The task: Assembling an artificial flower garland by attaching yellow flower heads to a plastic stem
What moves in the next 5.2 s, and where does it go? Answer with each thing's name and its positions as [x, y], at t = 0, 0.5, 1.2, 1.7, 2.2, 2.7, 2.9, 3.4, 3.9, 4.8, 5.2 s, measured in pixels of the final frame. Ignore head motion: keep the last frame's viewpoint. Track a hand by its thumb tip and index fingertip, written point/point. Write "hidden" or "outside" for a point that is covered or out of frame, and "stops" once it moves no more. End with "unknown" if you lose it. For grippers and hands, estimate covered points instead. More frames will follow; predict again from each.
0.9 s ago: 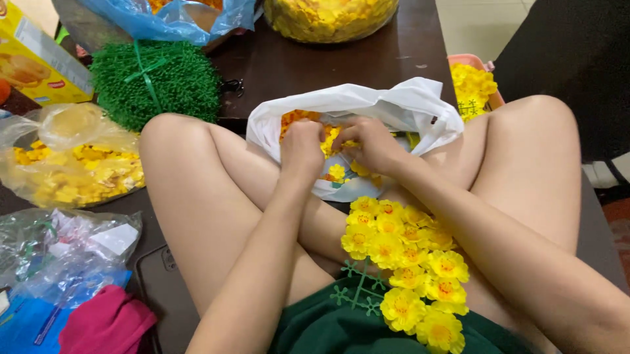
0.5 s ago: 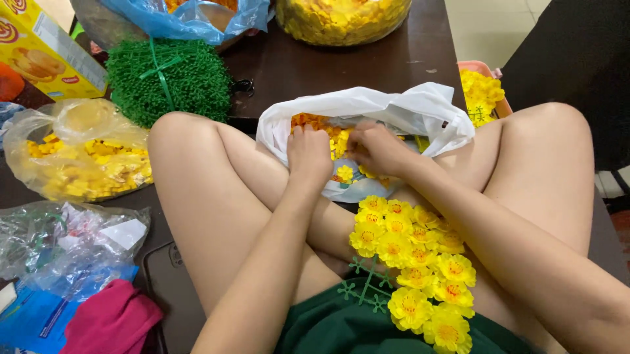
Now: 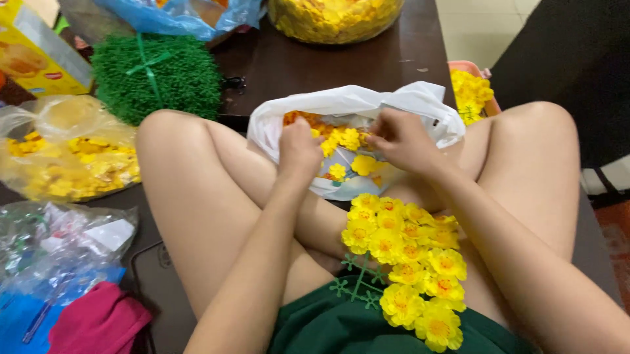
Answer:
small yellow petal piece: hidden [308, 125] [318, 141] [346, 151] [356, 149] [362, 152] [361, 152] [369, 149] [384, 140] [380, 137] [382, 132]
left hand: [319, 139]/[306, 133] [316, 124]/[317, 127] [333, 132]/[324, 135] [355, 142]/[357, 142] [361, 142]/[366, 140] [369, 146]/[375, 144] [367, 146]/[370, 144] [366, 145]/[365, 142] [327, 146]/[323, 134] [360, 133]/[357, 156] [356, 136]/[356, 139]
right hand: [367, 140]/[373, 133] [396, 141]/[392, 128] [385, 145]/[380, 137] [365, 156]/[369, 147] [371, 152]/[375, 143] [372, 153]/[379, 147] [368, 150]/[376, 145] [374, 150]/[384, 146] [389, 137]/[388, 130] [365, 154]/[375, 128] [372, 136]/[378, 123]

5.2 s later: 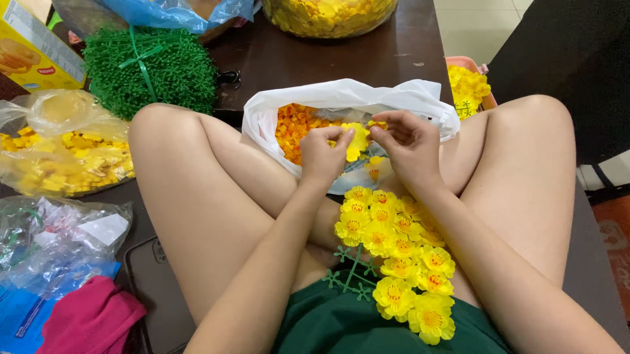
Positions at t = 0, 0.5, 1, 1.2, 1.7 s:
small yellow petal piece: [376, 125] [368, 137] [372, 131] [373, 133] [378, 127]
large yellow fabric petal layer: [353, 141] [359, 141] [364, 150] stops
left hand: [351, 129]/[351, 133] [356, 128]/[358, 130] [364, 131]/[370, 126] [365, 133]/[372, 124] [358, 133]/[358, 124]
right hand: [366, 129]/[372, 115] [359, 147]/[366, 135] [365, 143]/[373, 134] [365, 141]/[376, 132] [373, 133]/[388, 123]

